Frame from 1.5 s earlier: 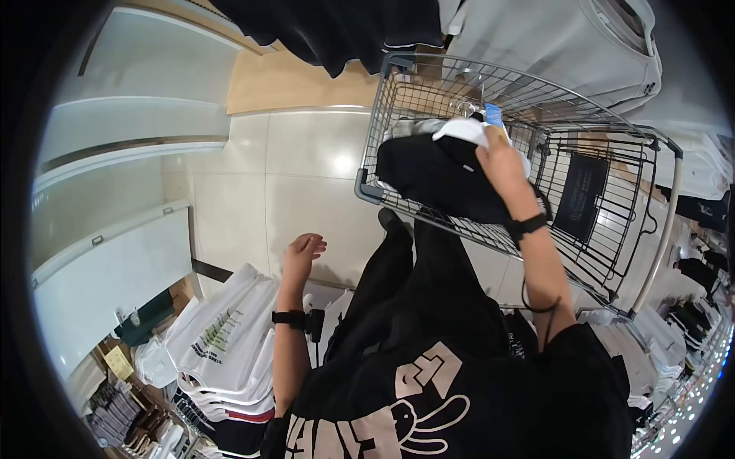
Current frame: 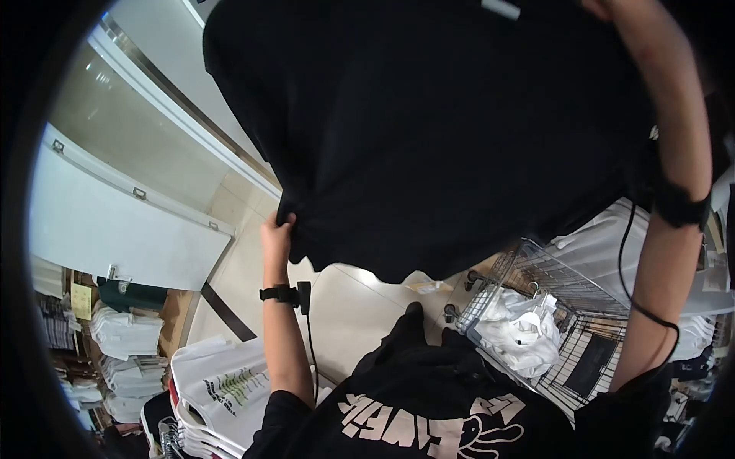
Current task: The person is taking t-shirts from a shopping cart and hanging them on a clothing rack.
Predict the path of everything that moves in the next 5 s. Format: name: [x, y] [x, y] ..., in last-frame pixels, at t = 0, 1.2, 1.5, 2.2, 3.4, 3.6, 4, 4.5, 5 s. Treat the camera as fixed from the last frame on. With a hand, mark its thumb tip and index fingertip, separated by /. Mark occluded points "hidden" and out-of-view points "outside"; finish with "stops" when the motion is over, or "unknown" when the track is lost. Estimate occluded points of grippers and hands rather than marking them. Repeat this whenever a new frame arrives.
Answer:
black t-shirt with small chest lettering: [425, 126] [483, 214] [490, 206] [486, 186] [471, 182] stops
cream long-sleeved shirt: [514, 335] [514, 335] [514, 335] [514, 335] [517, 336] [540, 341] [623, 333] [632, 285] [461, 158]
left hand: [300, 217]/[297, 216] [467, 248]/[462, 234] [477, 230]/[470, 219] [445, 252]/[442, 252] [450, 359]/[447, 356] [459, 357]/[455, 356] [493, 337]/[484, 319] [555, 272]/[536, 241] [393, 214]/[390, 208]
right hand: outside [556, 165]/[568, 155] [555, 146]/[566, 135] [585, 188]/[589, 179] [540, 329]/[543, 321] [570, 336]/[575, 328] [654, 313]/[663, 296] unknown

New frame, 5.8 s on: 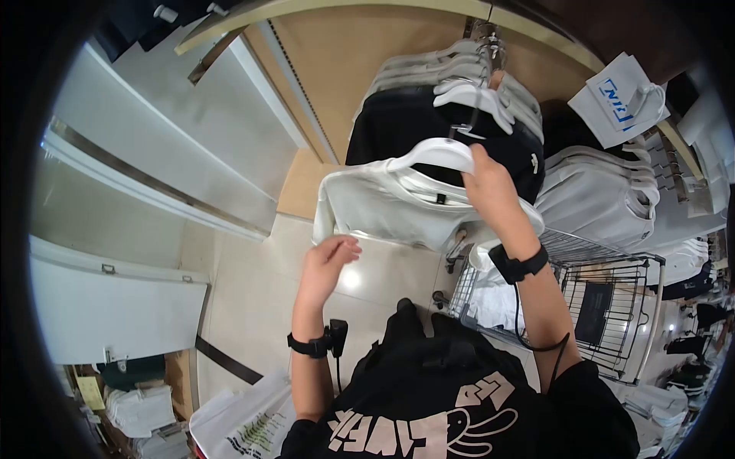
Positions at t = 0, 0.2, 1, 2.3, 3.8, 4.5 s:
cream long-sleeved shirt: [408, 212] [430, 183] [441, 173] stops
white t-shirt with black question mark: [494, 301] [494, 301] [494, 301] [503, 298] [466, 166] [297, 216]
left hand: [346, 240]/[353, 238] [373, 242]/[379, 243] [389, 250]/[394, 252] [510, 332]/[507, 332] [378, 246]/[373, 229] [250, 255]/[254, 256]
right hand: [466, 168]/[471, 155] [503, 146]/[510, 131] [489, 126]/[497, 112] [526, 290]/[529, 288] unknown

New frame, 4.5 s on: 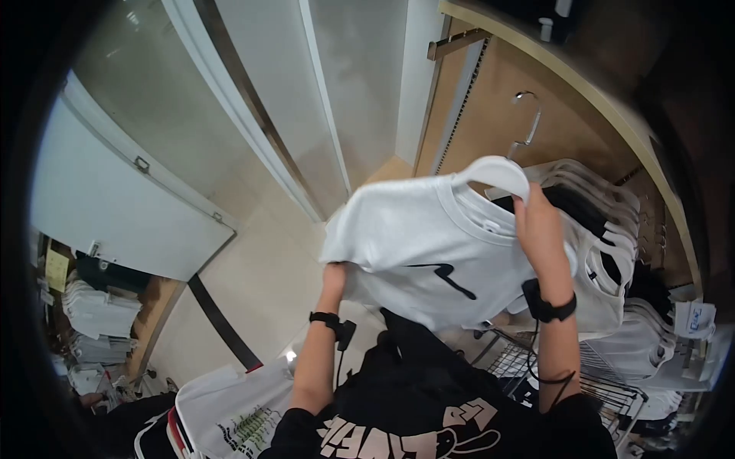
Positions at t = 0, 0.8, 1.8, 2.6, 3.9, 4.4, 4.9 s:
white t-shirt with black question mark: [431, 252] [452, 124] [456, 141] stops
bunch of black and white t-shirts on hangers: [534, 394] [534, 394] [534, 394] [534, 394] [519, 383] [533, 389] [523, 386]
left hand: [345, 257]/[345, 257] [354, 247]/[360, 253] [356, 271]/[358, 278] [449, 361]/[444, 365] [450, 416]/[444, 417] [461, 418]/[456, 419] [455, 419]/[448, 421]
right hand: [519, 197]/[524, 188] [497, 85]/[507, 80] [502, 220]/[508, 215] [552, 414]/[551, 415] [541, 389]/[541, 387] [554, 390]/[556, 386] [544, 389]/[546, 383]

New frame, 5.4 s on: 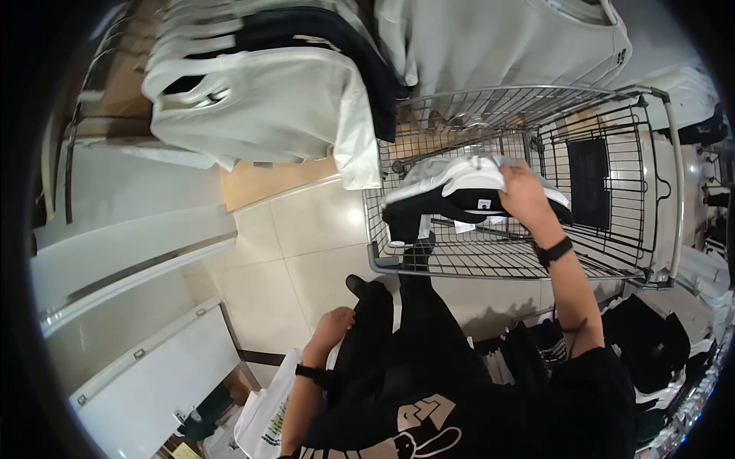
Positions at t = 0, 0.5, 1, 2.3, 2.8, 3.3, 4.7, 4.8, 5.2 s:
bunch of black and white t-shirts on hangers: [465, 197] [472, 167] [73, 369] [127, 290] [127, 270] [107, 255] [121, 198] [118, 201] [124, 200]
left hand: [349, 309]/[353, 313] [289, 296]/[297, 293] [213, 321]/[224, 315] [118, 296]/[108, 291] [109, 277]/[101, 270] [97, 264]/[89, 254] [105, 196]/[96, 187] [102, 200]/[91, 192] [112, 204]/[104, 193]

